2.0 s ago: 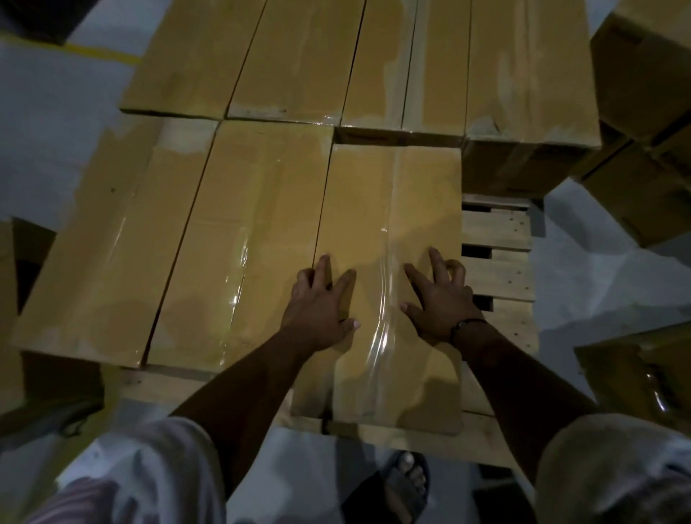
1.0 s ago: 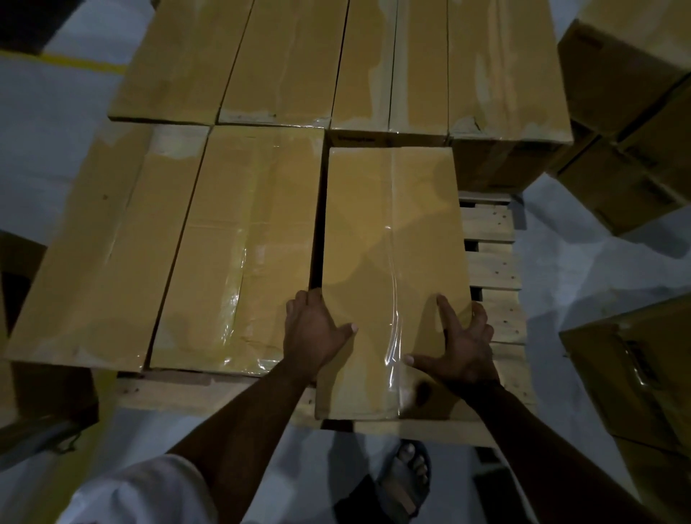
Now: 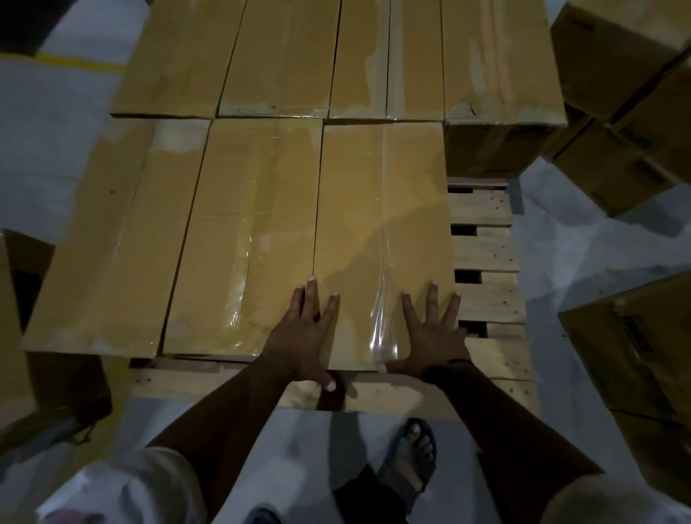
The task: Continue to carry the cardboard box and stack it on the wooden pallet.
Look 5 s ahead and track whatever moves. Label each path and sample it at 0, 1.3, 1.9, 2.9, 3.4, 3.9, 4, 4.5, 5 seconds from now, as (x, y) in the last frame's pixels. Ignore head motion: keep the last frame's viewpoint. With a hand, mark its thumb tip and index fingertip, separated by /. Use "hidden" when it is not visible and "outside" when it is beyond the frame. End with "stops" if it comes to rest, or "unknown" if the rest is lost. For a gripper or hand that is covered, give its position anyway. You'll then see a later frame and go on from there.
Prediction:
taped brown cardboard box: (383, 238) (379, 200) stops
taped brown cardboard box: (665, 346) (665, 346) (665, 346) (665, 346) (665, 346) (665, 346) (665, 346) outside outside
left hand: (338, 384)/(334, 290) (245, 486)/(240, 387) unknown
right hand: (381, 370)/(408, 289) (270, 427)/(311, 314) unknown

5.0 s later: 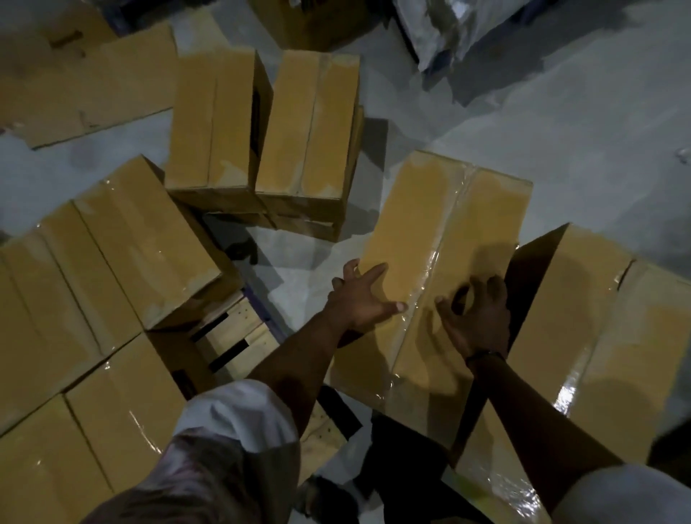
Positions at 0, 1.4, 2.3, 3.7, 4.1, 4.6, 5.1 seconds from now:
taped brown cardboard box: (430, 286) (246, 376) (242, 372) (239, 372) (225, 368) stops
left hand: (406, 305)/(385, 263) (224, 440)/(191, 412) (249, 498)/(223, 453) (249, 498)/(227, 457) (255, 493)/(229, 454) (323, 441)/(313, 397) (378, 341)/(375, 307)
right hand: (438, 299)/(468, 283) (254, 405)/(249, 374) (280, 450)/(265, 403) (298, 456)/(282, 420) (274, 462)/(274, 422) (335, 415)/(355, 386) (414, 333)/(435, 317)

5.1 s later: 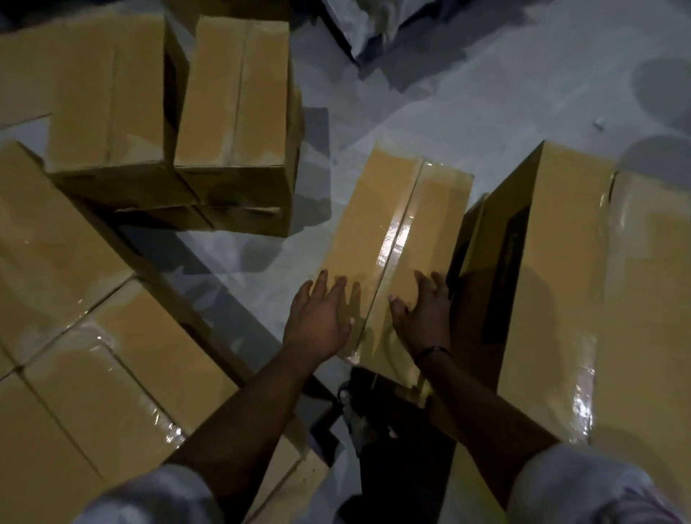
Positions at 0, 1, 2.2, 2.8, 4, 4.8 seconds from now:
taped brown cardboard box: (394, 259) (368, 281) (158, 392) (128, 401) (123, 392) (162, 407)
left hand: (351, 312)/(342, 271) (334, 282)/(312, 250) outside outside outside (81, 437)/(29, 405)
right hand: (395, 295)/(417, 273) (360, 267)/(392, 243) (84, 489)/(81, 415) outside outside/(207, 521) (140, 407)/(168, 377)

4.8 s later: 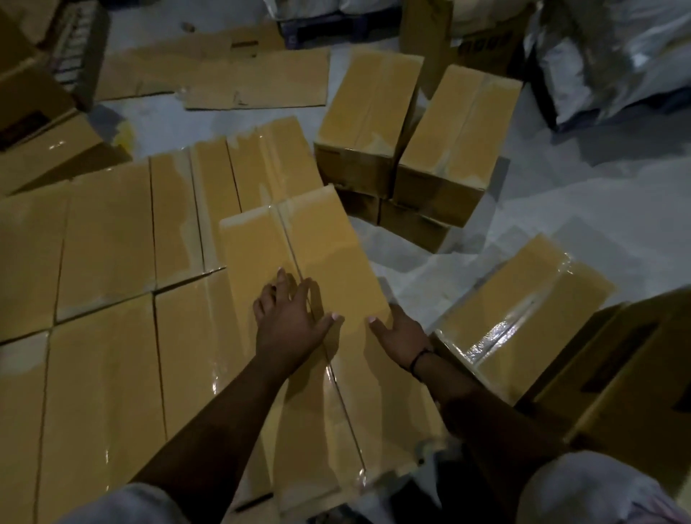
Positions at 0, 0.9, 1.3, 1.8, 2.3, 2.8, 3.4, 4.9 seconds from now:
taped brown cardboard box: (318, 335) (302, 296) (296, 299) (305, 298) (333, 311) stops
brown cardboard box with pale patches: (653, 400) (653, 400) (653, 400) (653, 400) (653, 400) (653, 400) outside (135, 442)
left hand: (336, 309)/(308, 276) (332, 196)/(313, 185) (330, 198)/(313, 187) (342, 220)/(322, 200) (366, 344)/(340, 308) (605, 426)/(578, 372) outside unknown
right hand: (369, 312)/(380, 304) (354, 198)/(343, 219) (350, 218)/(345, 232) (346, 204)/(345, 213) (379, 321)/(393, 305) (620, 391)/(634, 365) outside unknown

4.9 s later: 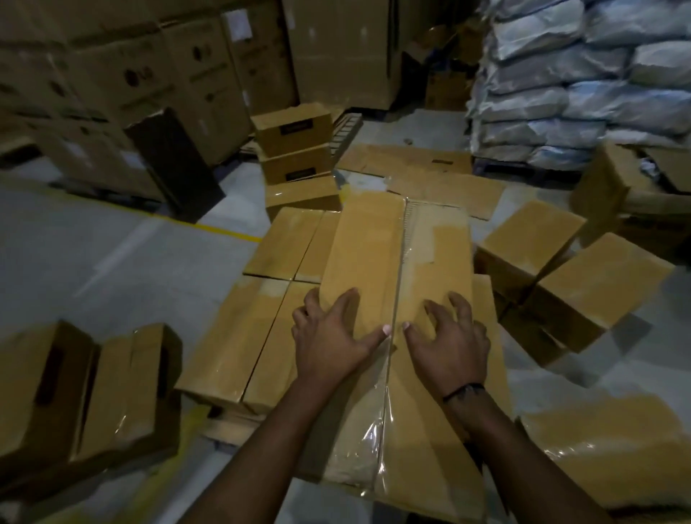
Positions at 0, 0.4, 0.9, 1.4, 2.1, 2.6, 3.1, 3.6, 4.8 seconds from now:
brown cardboard box with pale patches: (394, 330) (355, 326) (346, 325) (363, 333) (366, 332) (365, 330) (364, 331) (366, 331) (373, 321)
left hand: (388, 326)/(352, 289) (349, 315)/(323, 291) (334, 310)/(321, 293) (347, 322)/(343, 308) (333, 374)/(336, 348) (323, 409)/(327, 372) (321, 406)/(322, 375) (318, 402)/(325, 379) (341, 361)/(346, 333)
right hand: (407, 324)/(427, 302) (369, 314)/(383, 296) (351, 311)/(366, 300) (366, 323)/(385, 308) (369, 380)/(388, 355) (389, 426)/(393, 385) (403, 421)/(399, 387) (404, 422)/(401, 390) (374, 382)/(388, 364)

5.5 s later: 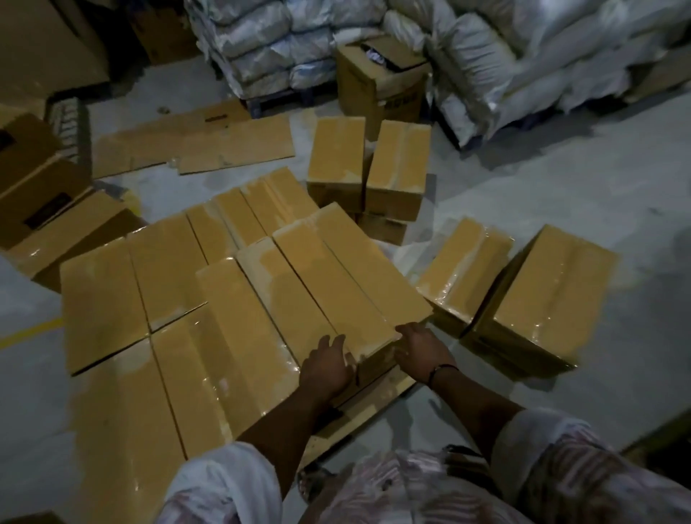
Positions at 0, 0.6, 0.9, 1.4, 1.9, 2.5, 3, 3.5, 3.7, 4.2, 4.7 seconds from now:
taped brown cardboard box: (551, 297) (551, 297) (551, 297) (551, 297) (534, 304) (521, 313) (533, 297) (509, 233) (469, 229) (377, 312) (279, 406)
left hand: (356, 359)/(346, 332) (536, 351)/(526, 324) (570, 337)/(561, 309) (564, 277)/(556, 259) (552, 263)/(545, 250) (550, 282)/(537, 263) (579, 247)/(554, 231) (588, 184)/(541, 158) (564, 193)/(502, 167) (479, 302)/(393, 290) (340, 458)/(230, 455)
right hand: (400, 348)/(400, 330) (601, 360)/(602, 350) (627, 365)/(630, 356) (625, 292)/(632, 289) (604, 291)/(612, 289) (568, 289)/(588, 284) (589, 251)/(600, 251) (583, 178)/(593, 166) (554, 185)/(553, 164) (470, 292)/(446, 252) (336, 453)/(315, 380)

